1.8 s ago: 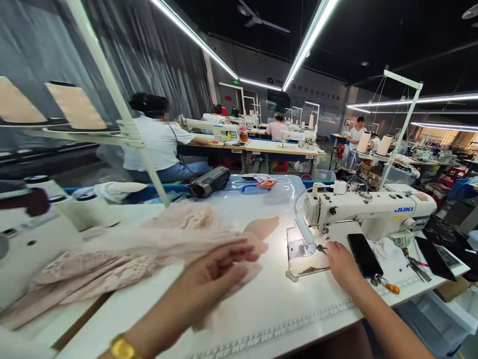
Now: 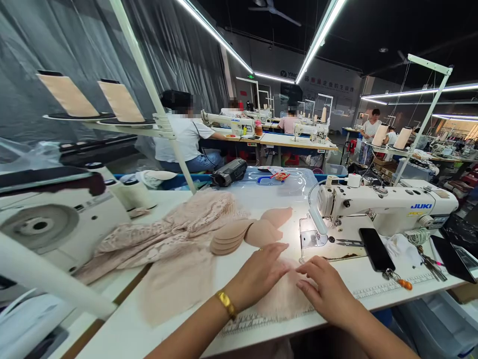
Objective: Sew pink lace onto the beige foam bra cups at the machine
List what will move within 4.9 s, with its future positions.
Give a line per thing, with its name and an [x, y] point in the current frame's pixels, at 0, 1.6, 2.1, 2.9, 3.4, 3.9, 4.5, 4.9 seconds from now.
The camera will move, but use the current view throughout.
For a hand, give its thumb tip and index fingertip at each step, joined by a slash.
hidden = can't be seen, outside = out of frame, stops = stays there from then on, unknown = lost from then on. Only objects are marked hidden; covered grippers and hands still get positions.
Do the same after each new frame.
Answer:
pink lace piece: [282, 294] [289, 295] [288, 296] [287, 305] [299, 269] [282, 244] [284, 249] [285, 249]
beige foam bra cup: [232, 231] hidden [245, 232] [295, 289] [306, 266] [298, 256] hidden hidden
left hand: [287, 268]/[290, 254] [246, 234]/[244, 225] [246, 222]/[241, 216] [295, 288]/[306, 256] [284, 258]/[279, 264] [294, 258]/[298, 266] [306, 253]/[306, 262] [310, 255]/[312, 256]
right hand: [301, 283]/[295, 275] [304, 252]/[305, 262] [302, 252]/[303, 261] [299, 276]/[301, 277] [313, 255]/[304, 259] unknown

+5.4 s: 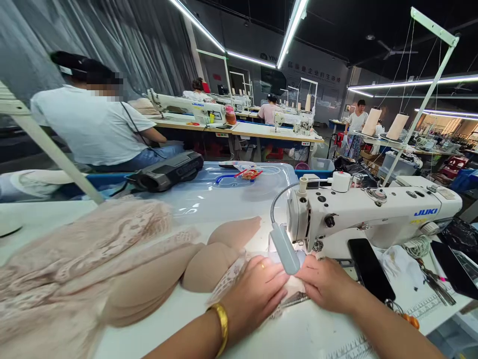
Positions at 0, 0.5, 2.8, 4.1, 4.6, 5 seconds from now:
pink lace piece: [250, 274] [259, 260] outside outside outside [295, 326]
beige foam bra cup: hidden hidden outside outside outside [289, 304]
left hand: [282, 286]/[286, 287] [286, 277]/[289, 277] outside/[247, 356] outside/[259, 356] outside [266, 341]/[260, 347]
right hand: [308, 282]/[303, 287] [309, 276]/[307, 282] outside/[306, 356] outside/[313, 323] outside/[314, 308] [302, 274]/[301, 286]

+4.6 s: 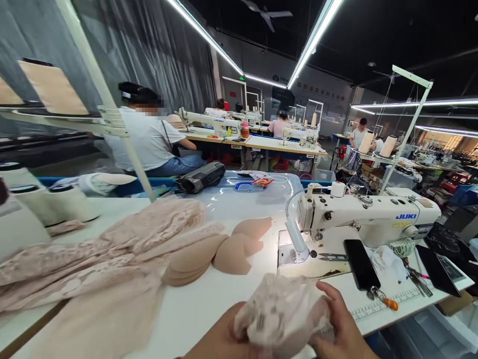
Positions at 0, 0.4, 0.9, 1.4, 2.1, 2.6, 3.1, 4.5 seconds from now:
pink lace piece: [282, 311] [297, 302] [295, 302] [297, 295] [296, 285] [294, 275] [295, 274] [294, 269]
beige foam bra cup: [288, 317] [293, 286] [292, 283] [293, 278] [291, 272] [288, 264] [288, 263] [287, 258]
left hand: [286, 348]/[292, 337] [275, 310]/[271, 312] [278, 304]/[270, 309] [276, 297]/[271, 303] [278, 283]/[275, 291] [276, 276]/[275, 282] [285, 270]/[282, 282] [284, 271]/[295, 274]
right hand: [306, 336]/[313, 286] [304, 264]/[303, 274] [311, 266]/[303, 271] [314, 264]/[305, 270] [316, 263]/[303, 267] [310, 272]/[302, 279] [315, 273]/[308, 279] [317, 267]/[308, 272]

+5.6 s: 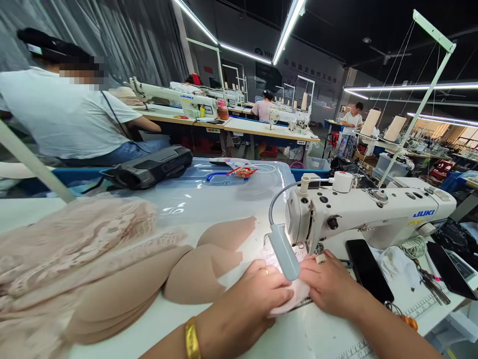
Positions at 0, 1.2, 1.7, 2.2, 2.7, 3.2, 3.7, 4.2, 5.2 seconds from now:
pink lace piece: [288, 284] [286, 282] [289, 281] [288, 282] [289, 281] [288, 279] [272, 265] [268, 253] [264, 240]
beige foam bra cup: [285, 281] [286, 282] [289, 281] [288, 282] [289, 281] [288, 279] [274, 267] [270, 255] [267, 240]
left hand: [270, 309]/[276, 314] [271, 287]/[283, 291] [277, 283]/[282, 288] [280, 281]/[290, 279] [282, 280]/[309, 267] [273, 283]/[292, 280] [281, 300]/[283, 312] [281, 280]/[282, 289] outside
right hand: [313, 282]/[297, 280] [311, 276]/[296, 277] [313, 278]/[294, 269] [315, 273]/[298, 269] [317, 264]/[303, 263] [316, 267]/[304, 266] [314, 291]/[310, 301] [308, 280]/[306, 288] [308, 286]/[302, 291]

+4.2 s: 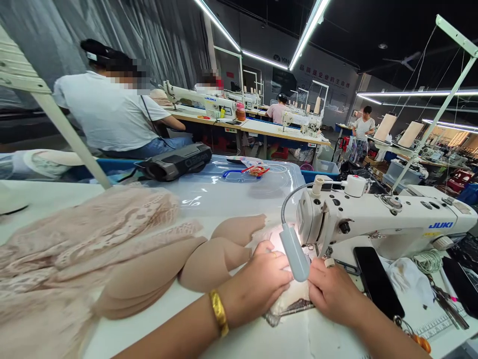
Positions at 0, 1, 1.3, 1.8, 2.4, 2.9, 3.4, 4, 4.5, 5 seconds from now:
pink lace piece: [278, 251] [274, 235] stops
pink lace piece: [49, 327] hidden hidden outside outside outside outside [215, 319] [234, 295] [236, 289]
beige foam bra cup: [279, 253] [276, 235] stops
beige foam bra cup: [210, 264] [210, 264] [210, 264] [210, 264] [223, 270] [210, 286] outside [253, 310] hidden hidden
left hand: [288, 279]/[288, 289] outside outside outside/[176, 350] [193, 287]/[228, 270] [221, 281]/[225, 276] outside/[247, 311] [249, 322]/[249, 342] [275, 295]/[276, 310] [281, 296]/[287, 303]
right hand: [315, 283]/[312, 291] [314, 290]/[308, 294] [274, 358]/outside [226, 345]/[214, 352] [250, 311]/[262, 312] [252, 300]/[259, 306] [245, 341]/[254, 330] [291, 298]/[293, 313] [308, 291]/[298, 302] [311, 293]/[299, 302]

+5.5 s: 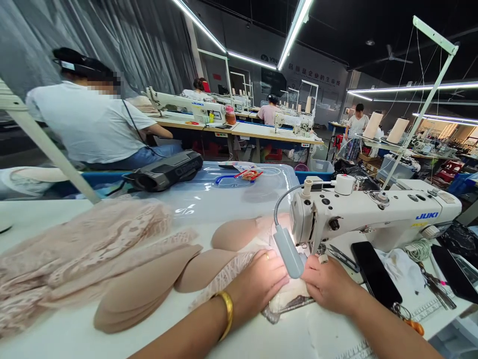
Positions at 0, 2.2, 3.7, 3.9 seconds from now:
pink lace piece: [246, 271] outside [302, 342] [297, 335]
beige foam bra cup: hidden outside [287, 341] [287, 324]
left hand: [286, 275]/[288, 283] outside/[257, 326] outside [264, 351]/outside
right hand: [312, 281]/[308, 286] [291, 357]/[292, 291] [299, 298]/[293, 313] [301, 281]/[303, 295]

